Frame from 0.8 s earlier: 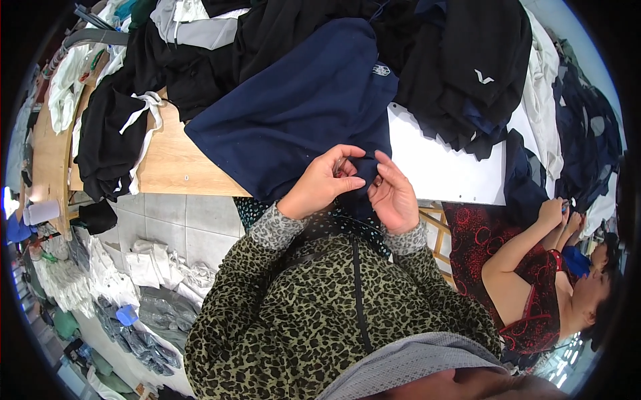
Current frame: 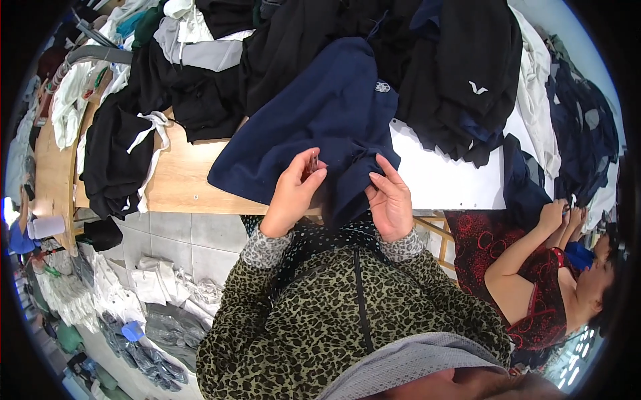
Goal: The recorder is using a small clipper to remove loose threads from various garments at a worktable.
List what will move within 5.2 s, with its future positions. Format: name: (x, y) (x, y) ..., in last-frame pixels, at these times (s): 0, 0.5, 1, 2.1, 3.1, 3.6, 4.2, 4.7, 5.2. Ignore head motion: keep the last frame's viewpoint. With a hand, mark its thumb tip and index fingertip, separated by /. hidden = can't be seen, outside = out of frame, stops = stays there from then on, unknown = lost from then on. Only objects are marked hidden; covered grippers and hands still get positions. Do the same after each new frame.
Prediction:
navy blue garment with white emblem: (316, 130) (311, 133) (311, 131) (311, 131) (310, 130) (311, 129) (317, 132) (336, 127) (323, 133)
small metal thread clipper: (314, 164) (337, 209) (351, 210) (354, 210) (356, 191) hidden hidden hidden hidden
left hand: (327, 173)/(320, 152) (346, 190)/(351, 188) (362, 188)/(365, 190) (363, 185)/(366, 190) (353, 182)/(354, 177) (350, 179)/(350, 182) (350, 188)/(351, 187) (331, 184)/(328, 185) (341, 192)/(340, 174)
right hand: (374, 176)/(373, 156) (373, 175)/(378, 154) (372, 179)/(375, 159) (372, 181)/(375, 160) (365, 185)/(371, 163) (373, 177)/(374, 161) (364, 183)/(367, 165) stops

